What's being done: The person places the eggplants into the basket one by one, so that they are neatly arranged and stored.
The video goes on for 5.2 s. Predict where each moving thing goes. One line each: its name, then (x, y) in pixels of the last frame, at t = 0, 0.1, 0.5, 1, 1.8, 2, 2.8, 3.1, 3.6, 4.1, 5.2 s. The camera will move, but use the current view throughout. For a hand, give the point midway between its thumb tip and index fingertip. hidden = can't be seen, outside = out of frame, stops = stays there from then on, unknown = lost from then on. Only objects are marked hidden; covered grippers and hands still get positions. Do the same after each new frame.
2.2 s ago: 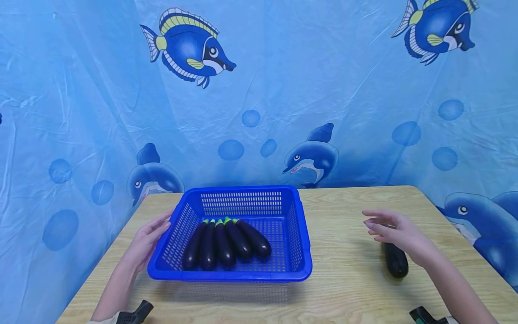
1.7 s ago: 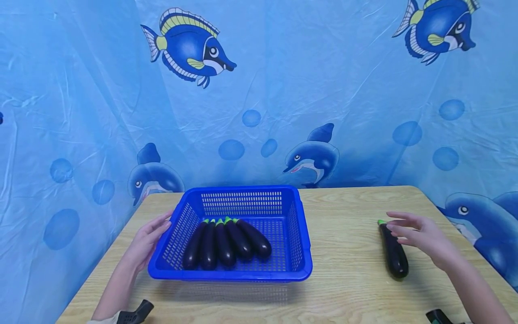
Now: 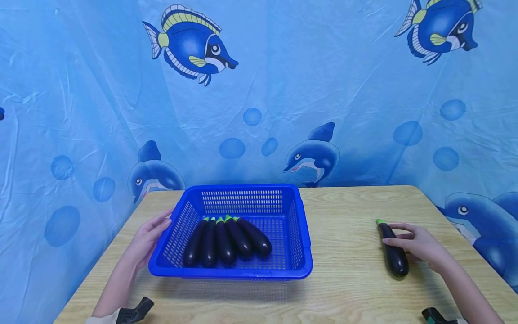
dark purple eggplant: (393, 248) (393, 249) (392, 248) (390, 246) (383, 240) (380, 238) (363, 226) (358, 222) (346, 219) (337, 214) (308, 207)
right hand: (393, 233) (393, 233) (393, 231) (391, 228) (384, 222) (381, 219) (363, 209) (359, 206) (346, 201) (334, 198) (304, 192)

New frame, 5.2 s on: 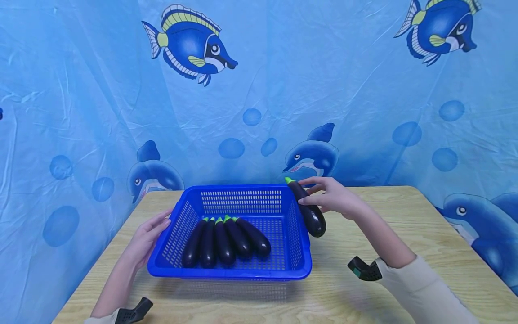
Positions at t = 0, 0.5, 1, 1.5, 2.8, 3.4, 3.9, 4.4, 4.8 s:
dark purple eggplant: (308, 208) (295, 209) (285, 210) (275, 213) (268, 222) (264, 223) (264, 226) stops
right hand: (303, 193) (291, 194) (280, 197) (270, 201) (262, 212) (258, 214) stops

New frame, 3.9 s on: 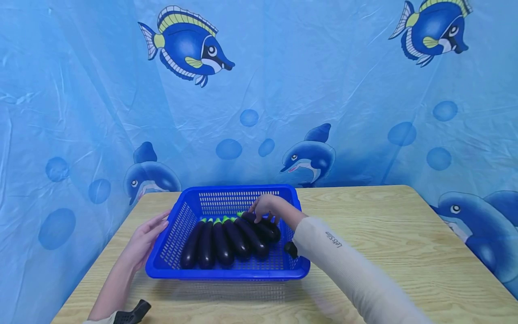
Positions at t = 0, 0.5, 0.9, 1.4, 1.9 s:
right hand: (256, 218) (256, 219) (256, 218) (253, 214) (256, 206)

